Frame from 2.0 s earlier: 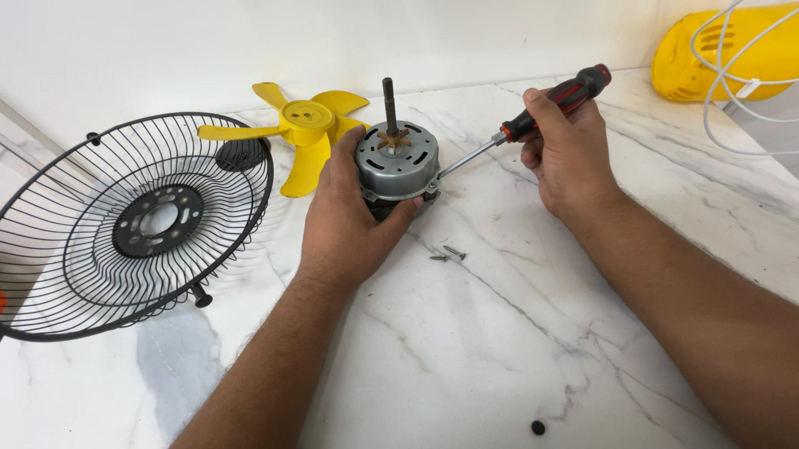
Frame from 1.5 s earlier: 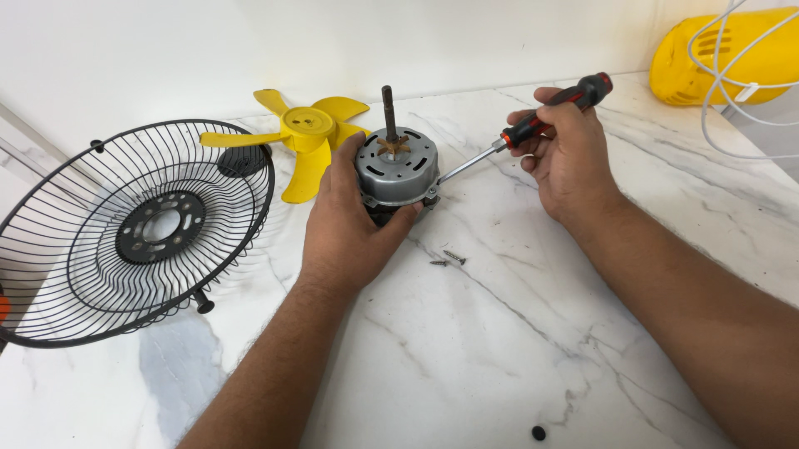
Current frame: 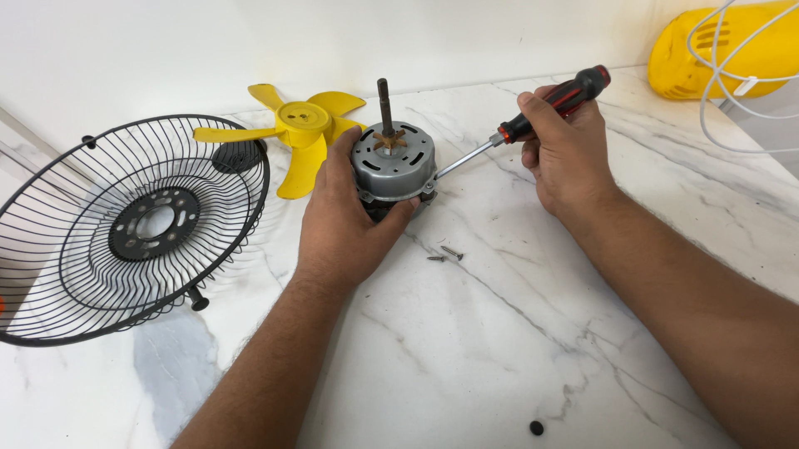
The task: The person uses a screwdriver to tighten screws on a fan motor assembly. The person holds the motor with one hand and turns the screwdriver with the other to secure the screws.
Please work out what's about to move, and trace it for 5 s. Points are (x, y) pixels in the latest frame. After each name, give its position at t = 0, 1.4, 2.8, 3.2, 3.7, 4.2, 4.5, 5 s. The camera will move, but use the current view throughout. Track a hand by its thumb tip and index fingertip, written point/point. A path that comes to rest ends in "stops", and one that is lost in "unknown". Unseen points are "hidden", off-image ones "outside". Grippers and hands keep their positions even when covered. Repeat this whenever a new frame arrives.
right hand: (525, 98)/(541, 99) (542, 101)/(540, 85) (541, 100)/(536, 87) (545, 103)/(539, 89) (535, 101)/(544, 89) (533, 100)/(541, 94) (543, 108)/(539, 92) (543, 110)/(539, 91)

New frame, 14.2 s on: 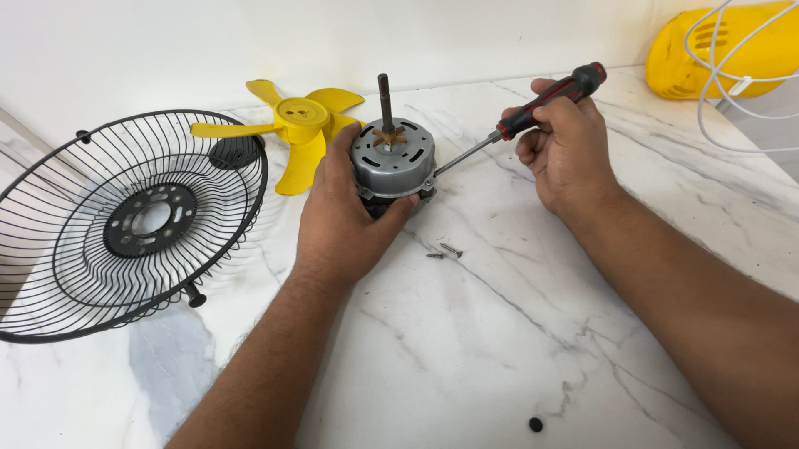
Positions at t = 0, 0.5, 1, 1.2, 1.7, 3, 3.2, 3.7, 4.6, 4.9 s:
red and black screwdriver: (521, 120) (522, 119) (518, 122) (522, 123) (522, 125) (524, 124) (522, 124) (522, 125) (547, 133) (552, 137)
silver fan motor: (393, 165) (393, 163) (389, 161) (387, 159) (380, 156) (378, 156) (380, 157) (383, 159) (390, 163) (409, 161)
left hand: (411, 203)/(354, 126) (411, 202)/(353, 125) (411, 202)/(352, 125) (409, 202)/(351, 126) (409, 201)/(348, 125) (404, 204)/(348, 126) (404, 204)/(349, 126) (406, 204)/(349, 128) (397, 209)/(342, 121) (383, 216)/(339, 139)
right hand: (544, 102)/(540, 88) (547, 102)/(539, 88) (537, 111)/(538, 85) (539, 106)/(543, 86) (549, 113)/(548, 92) (549, 111)/(556, 96) (540, 103)/(553, 95) (545, 109)/(554, 95) (578, 108)/(585, 96) (582, 111)/(586, 96)

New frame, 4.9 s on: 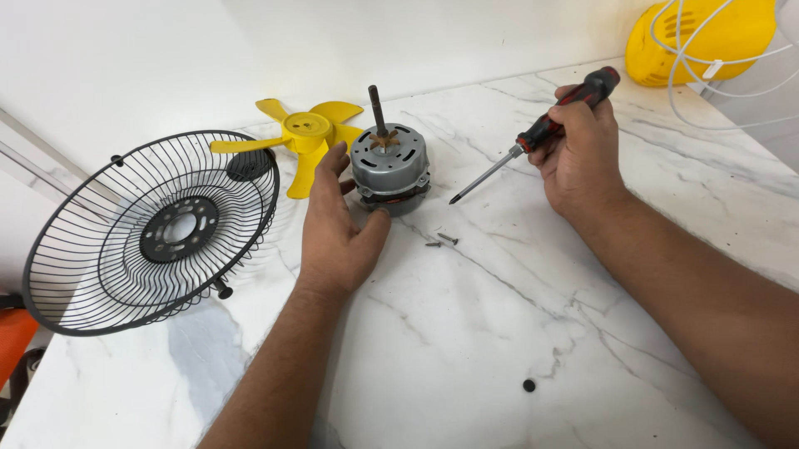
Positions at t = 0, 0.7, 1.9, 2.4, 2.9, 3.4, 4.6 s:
red and black screwdriver: (536, 135) (529, 141) (475, 36) (458, 48) (456, 52) (450, 44) (412, 34)
small metal screw: (448, 238) (450, 238) hidden hidden (388, 161) (389, 160) (383, 155)
left hand: (382, 215)/(339, 148) (444, 245)/(442, 235) (380, 158)/(381, 139) (390, 166)/(390, 145) (390, 174)/(374, 141) (394, 169)/(382, 154) (387, 167)/(381, 156)
right hand: (560, 109)/(564, 95) (546, 117)/(547, 94) (500, 0)/outside (477, 19)/outside (469, 16)/outside (462, 1)/outside (401, 8)/outside

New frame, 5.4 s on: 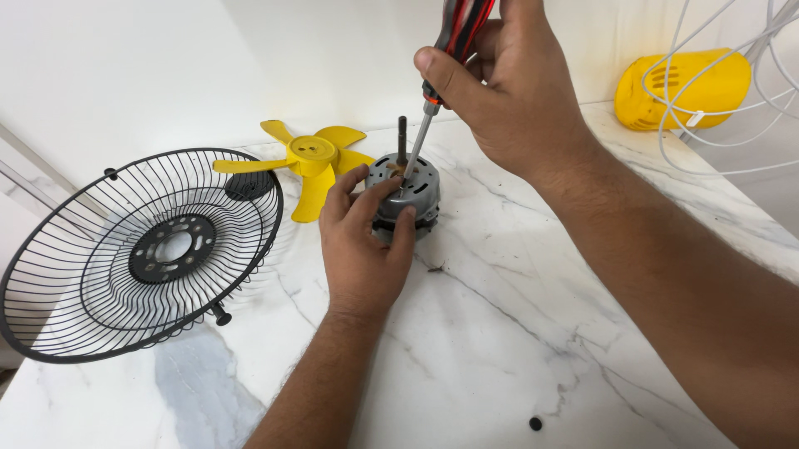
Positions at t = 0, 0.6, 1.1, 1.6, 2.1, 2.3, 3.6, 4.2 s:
red and black screwdriver: (438, 82) (463, 88) (456, 77) (464, 78) (464, 73) (478, 74) (490, 78) (473, 97)
right hand: (429, 58)/outside (449, 71)/(477, 5) (448, 72)/outside (460, 70)/(483, 1) (456, 68)/(482, 16) (448, 61)/(482, 16) (465, 59)/(500, 24) (458, 70)/(500, 17)

